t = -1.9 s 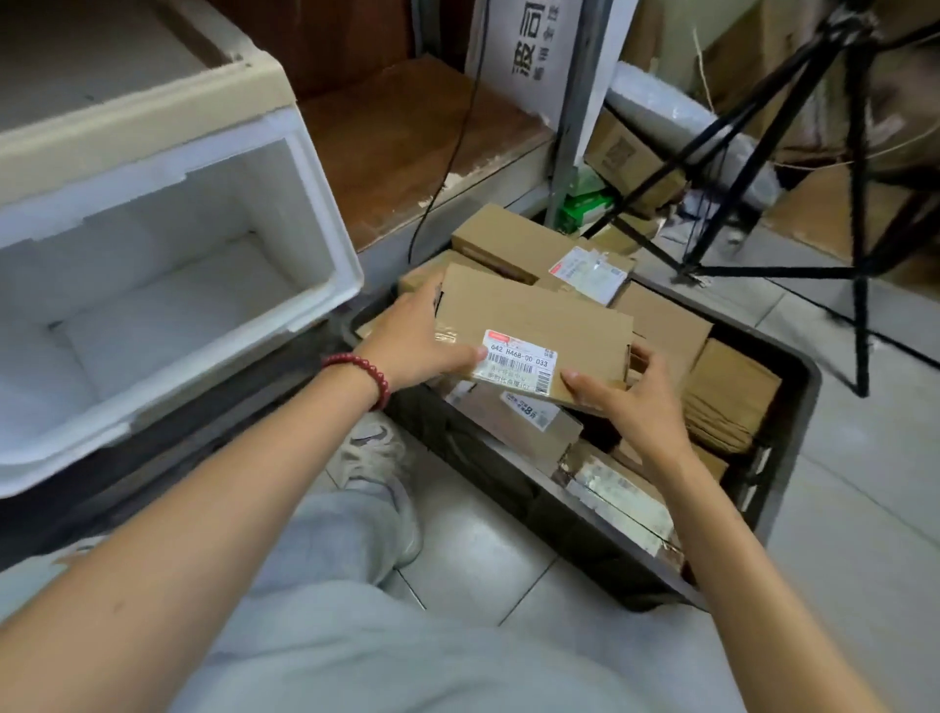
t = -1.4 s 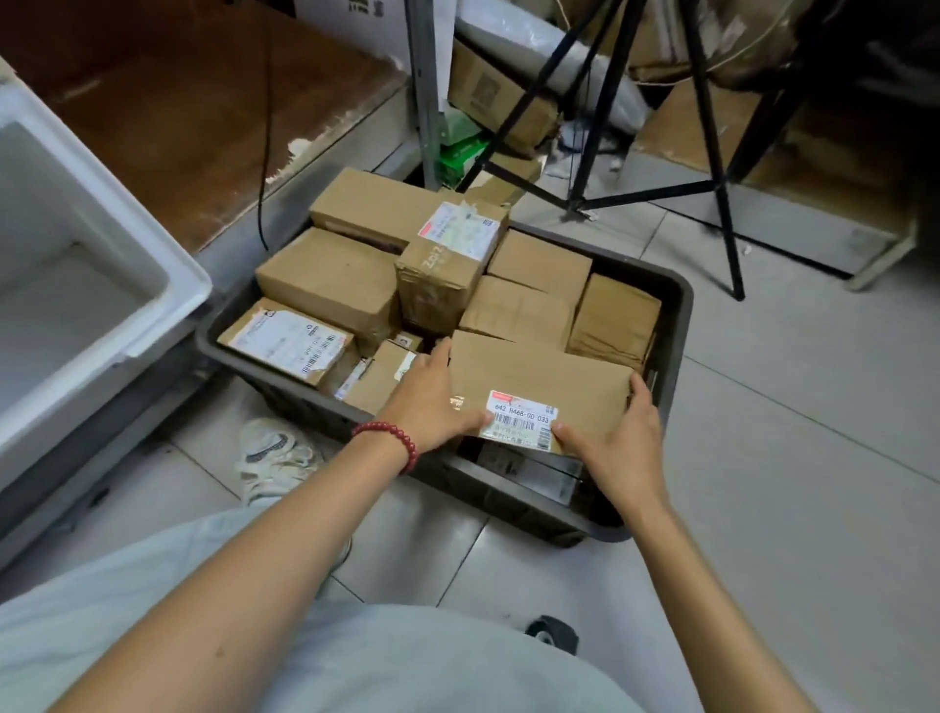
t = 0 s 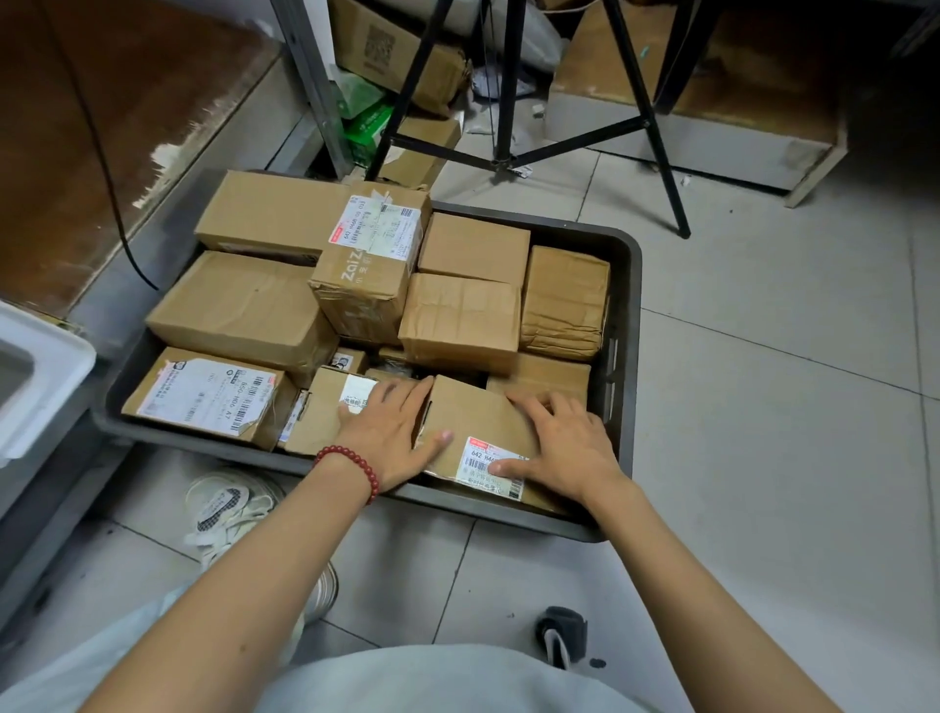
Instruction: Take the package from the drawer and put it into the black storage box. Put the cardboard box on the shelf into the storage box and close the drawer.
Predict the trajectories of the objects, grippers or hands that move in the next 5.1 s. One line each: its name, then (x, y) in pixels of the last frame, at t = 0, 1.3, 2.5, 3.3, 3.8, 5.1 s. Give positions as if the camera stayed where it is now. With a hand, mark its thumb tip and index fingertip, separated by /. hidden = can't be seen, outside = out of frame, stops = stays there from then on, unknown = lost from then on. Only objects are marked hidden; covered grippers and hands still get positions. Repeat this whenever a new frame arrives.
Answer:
small cardboard package with red-and-white label: (492, 441) (516, 496) stops
left hand: (448, 423)/(428, 371) (325, 390)/(292, 337) unknown
right hand: (489, 461)/(508, 382) (429, 415)/(445, 350) unknown

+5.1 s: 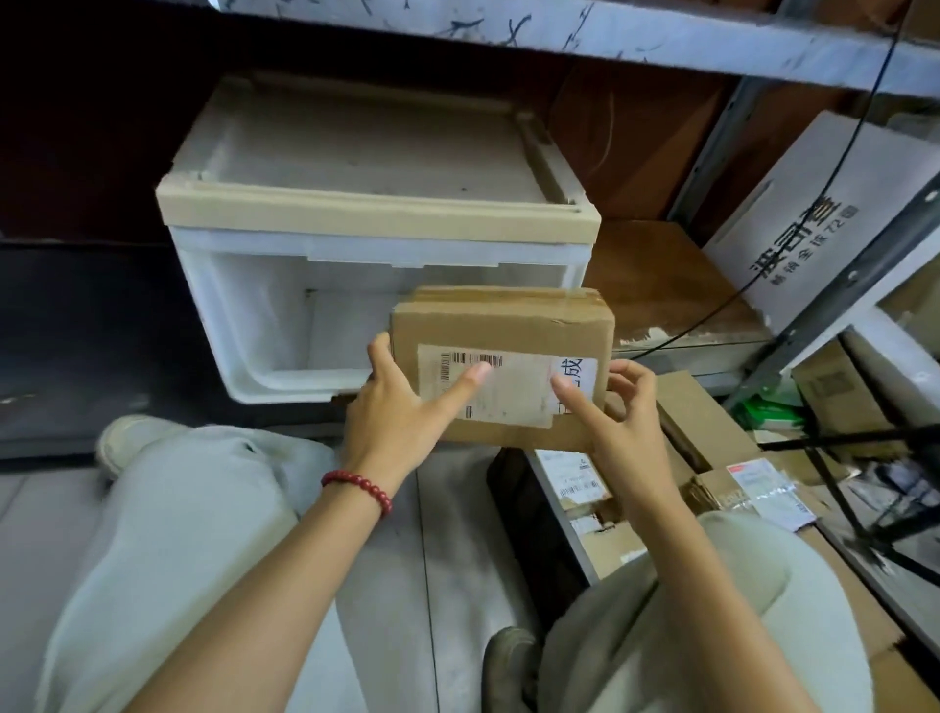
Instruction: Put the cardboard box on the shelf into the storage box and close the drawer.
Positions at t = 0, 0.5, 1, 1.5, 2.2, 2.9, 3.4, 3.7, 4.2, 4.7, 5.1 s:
taped cardboard box with pale label: (502, 368) (488, 390) (520, 410) (600, 364) (736, 558) (761, 612) (745, 601) (744, 616) (696, 638) hidden hidden
translucent plastic drawer door: (382, 250) (382, 250) (382, 250) (382, 250) (382, 250) (382, 250) (382, 250) (382, 250) (382, 250) (382, 250) (402, 252)
left hand: (484, 363)/(406, 336) (414, 349)/(414, 385) (446, 363)/(439, 373) (548, 376)/(495, 338) (675, 535)/(637, 463) (693, 559)/(681, 496) (674, 551)/(674, 502) (660, 545)/(652, 493) (492, 360)/(479, 306) (367, 296)/(360, 244) (350, 263)/(353, 234)
right hand: (557, 383)/(596, 360) (557, 383)/(567, 363) (631, 354)/(598, 366) (660, 361)/(694, 349) (774, 602)/(851, 587) (771, 671)/(892, 698) (744, 652)/(858, 668) (737, 647)/(849, 655) (584, 386)/(617, 323) (442, 305)/(454, 244) (446, 270)/(450, 240)

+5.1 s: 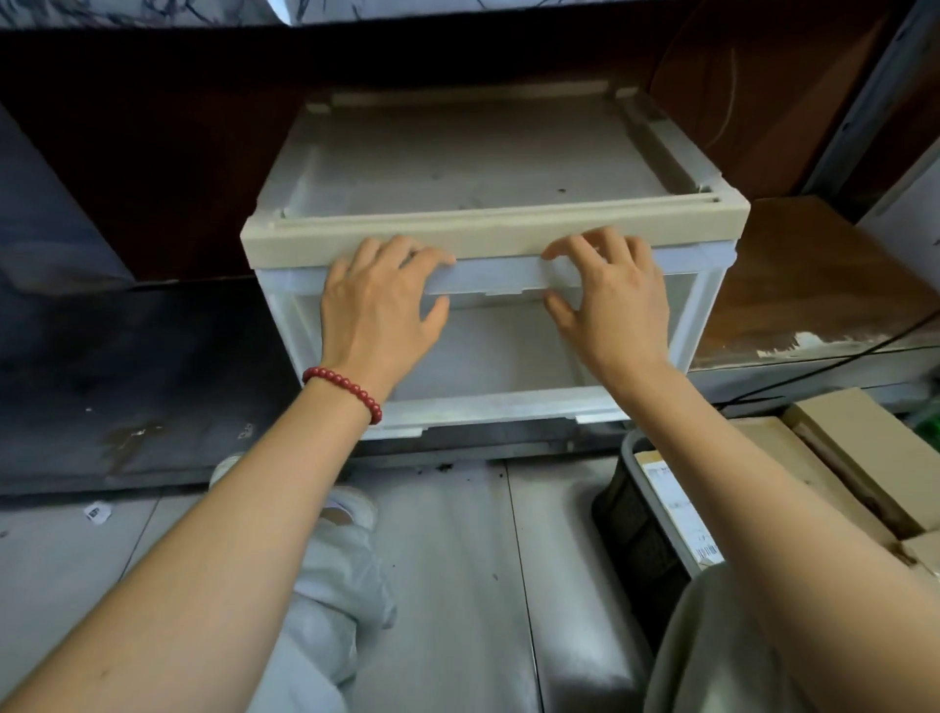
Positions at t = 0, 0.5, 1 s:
translucent plastic drawer door: (496, 275) (500, 275) (512, 305)
left hand: (440, 294)/(441, 261) (479, 290)/(453, 258) (495, 377)/(462, 329)
right hand: (549, 291)/(552, 256) (535, 287)/(557, 260) (550, 373)/(569, 322)

